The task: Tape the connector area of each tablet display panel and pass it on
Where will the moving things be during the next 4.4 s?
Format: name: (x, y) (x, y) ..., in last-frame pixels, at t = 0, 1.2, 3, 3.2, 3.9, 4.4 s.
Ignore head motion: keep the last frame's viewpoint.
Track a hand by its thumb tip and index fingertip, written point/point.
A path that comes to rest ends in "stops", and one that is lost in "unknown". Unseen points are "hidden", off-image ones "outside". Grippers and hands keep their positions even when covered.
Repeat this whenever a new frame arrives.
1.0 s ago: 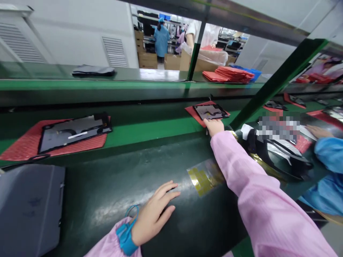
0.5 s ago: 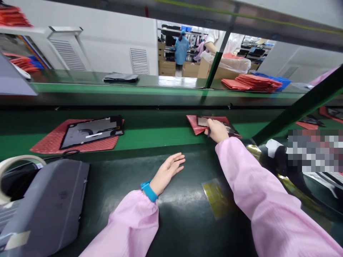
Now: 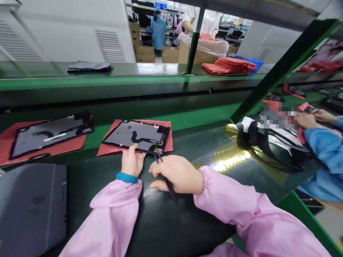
tablet display panel: (137, 136) (161, 173) stops
red bubble wrap bag: (135, 139) (157, 175) stops
black tweezers: (166, 178) (188, 202) (197, 195) (197, 199) (168, 170) (156, 169)
white tape strip: hidden hidden outside (75, 242) (163, 178) (158, 177)
left hand: (151, 142)/(154, 140) (155, 218)/(165, 200) outside unknown
right hand: (144, 188)/(145, 177) (177, 201)/(183, 205) (189, 189)/(196, 197) (189, 195)/(193, 199) (147, 184)/(166, 176) (142, 179)/(156, 172)

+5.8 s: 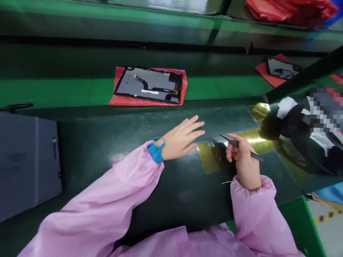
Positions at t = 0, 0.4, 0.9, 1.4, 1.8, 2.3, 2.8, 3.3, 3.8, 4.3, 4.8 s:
tablet display panel: (283, 69) (283, 69) (283, 69) (283, 69) (283, 69) (283, 69) (283, 69) (283, 69) (241, 63) (191, 66) (154, 124)
red bubble wrap bag: (274, 72) (274, 72) (274, 72) (274, 72) (274, 72) (274, 72) (274, 72) (274, 72) (233, 71) (182, 65) (139, 113)
black tweezers: (241, 148) (233, 152) (237, 152) (223, 153) (222, 159) (218, 159) (221, 157) (240, 118) (256, 72) (207, 86) (209, 150)
white tape strip: hidden hidden hidden hidden outside outside outside (114, 171) (130, 137) (144, 104) (118, 110)
small yellow tape piece: hidden hidden hidden (201, 149) (199, 157) (193, 159) (194, 158) (201, 125) (208, 92) (215, 61) (184, 127)
left hand: (195, 143)/(204, 134) (194, 163)/(200, 152) (194, 163)/(200, 152) (174, 176)/(185, 166) outside/(25, 254) outside/(4, 256) outside (121, 186)/(134, 168) (137, 156)/(146, 137) (172, 119)/(144, 99) (153, 118)/(117, 99)
right hand: (242, 141)/(230, 138) (220, 146)/(226, 149) (224, 145)/(231, 152) (220, 149)/(226, 155) (213, 157)/(221, 163) (211, 155)/(218, 161) (211, 153)/(218, 159) (231, 115)/(231, 115) (250, 84)/(249, 85) (200, 95)/(199, 96) (197, 147)/(187, 140)

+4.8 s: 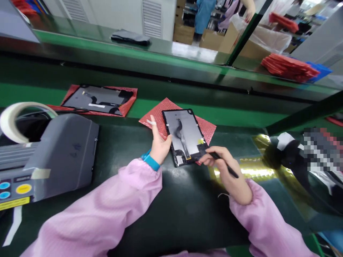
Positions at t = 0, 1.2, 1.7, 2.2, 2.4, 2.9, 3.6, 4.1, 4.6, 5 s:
tablet display panel: (185, 136) (175, 147) stops
red bubble wrap bag: (174, 127) (168, 140) stops
black tweezers: (222, 163) (203, 181) (203, 182) (206, 182) (212, 175) (199, 179) (204, 155) (177, 144) (174, 142) (176, 137)
white tape strip: (152, 123) (171, 183) (174, 187) (177, 204) (179, 213) (176, 196) (204, 162) (173, 151) (173, 151) (173, 155)
small yellow tape piece: (202, 142) (178, 177) stops
left hand: (176, 132)/(151, 115) (169, 187)/(175, 158) (169, 187)/(179, 165) (164, 185)/(179, 189) (171, 194)/(182, 197) (175, 199)/(184, 186) (171, 187)/(182, 171) (175, 189)/(181, 177) stops
right hand: (212, 158)/(203, 154) (192, 182)/(199, 183) (190, 182)/(198, 183) (194, 178)/(201, 180) (205, 182)/(203, 181) (177, 193)/(194, 198) (184, 163)/(198, 162) (166, 153)/(174, 148) (162, 155)/(172, 146) (162, 148)/(171, 137)

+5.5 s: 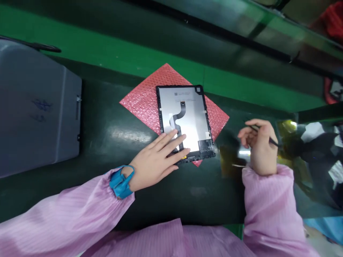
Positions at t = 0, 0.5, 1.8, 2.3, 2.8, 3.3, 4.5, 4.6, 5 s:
tablet display panel: (184, 124) (207, 67) (61, 14) stops
red bubble wrap bag: (174, 113) (190, 68) (44, 32) stops
black tweezers: (264, 136) (284, 162) (271, 167) (265, 166) (262, 166) (259, 165) (243, 138) (254, 141) (275, 103)
white tape strip: hidden hidden hidden hidden outside outside (177, 138) (177, 138) (174, 136)
small yellow tape piece: hidden hidden hidden hidden hidden (245, 157) (223, 131) (226, 122) hidden
left hand: (176, 164)/(188, 150) (225, 104)/(232, 80) (219, 180)/(230, 163) (220, 180)/(231, 165) (158, 190)/(170, 177) outside/(24, 211) (177, 145)/(186, 147) stops
right hand: (265, 125)/(248, 126) (283, 152)/(271, 150) (257, 154)/(259, 157) (250, 154)/(254, 161) unknown

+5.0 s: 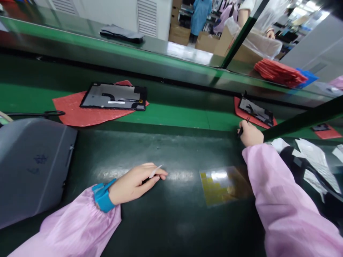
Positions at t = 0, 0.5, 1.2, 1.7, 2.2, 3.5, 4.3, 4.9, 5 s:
tablet display panel: (257, 111) (247, 107) (211, 111) (204, 109) (196, 149) (187, 166) stops
red bubble wrap bag: (252, 115) (244, 110) (207, 116) (200, 115) (183, 161) (174, 165) stops
black tweezers: (242, 128) (239, 108) (237, 113) (235, 117) (243, 172) (221, 207) stops
white tape strip: (155, 171) (145, 152) (139, 146) (140, 147) (153, 180) (180, 231) (180, 233) stops
left hand: (159, 177)/(169, 177) (154, 166)/(162, 163) (151, 161)/(158, 149) (151, 161)/(158, 150) (149, 180)/(166, 178) (173, 210)/(184, 211) (175, 212)/(191, 215) (175, 211)/(188, 217) (175, 211)/(187, 217)
right hand: (238, 130)/(238, 129) (235, 116)/(230, 114) (221, 111)/(237, 109) (218, 114)/(230, 115) (215, 165)/(242, 165) (209, 205)/(216, 208) (208, 209)/(214, 209) stops

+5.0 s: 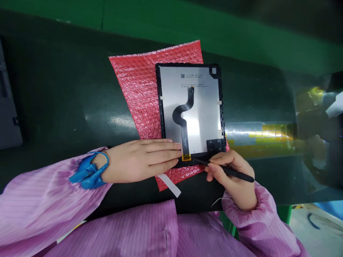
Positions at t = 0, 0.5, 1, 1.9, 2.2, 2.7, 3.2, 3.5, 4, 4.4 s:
tablet display panel: (190, 114) (190, 114) (190, 114) (190, 114) (190, 114) (190, 114) (202, 97) outside outside outside
red bubble wrap bag: (169, 112) (169, 112) (169, 112) (169, 112) (169, 112) (169, 112) (183, 99) (185, 7) hidden hidden
black tweezers: (225, 170) (225, 171) (242, 214) (197, 104) (197, 102) (201, 85) (300, 141) (285, 137) (293, 137) (270, 146)
white tape strip: (170, 185) (168, 195) (192, 228) (162, 115) (163, 111) (171, 111) outside stops
left hand: (165, 165)/(181, 170) (165, 167)/(185, 177) (183, 199)/(194, 200) (154, 137)/(166, 136) (160, 136)/(174, 129) (162, 137)/(175, 127) (182, 152)/(204, 134) (197, 66)/(197, 37) (219, 133)/(242, 118) (206, 142)/(221, 125)
right hand: (207, 167)/(215, 169) (206, 166)/(214, 169) (201, 228)/(205, 226) (169, 121)/(197, 113) (167, 118)/(195, 110) (171, 95)/(201, 87) (284, 123)/(296, 134) (273, 128)/(284, 132) (297, 128)/(276, 120) (257, 137)/(257, 143)

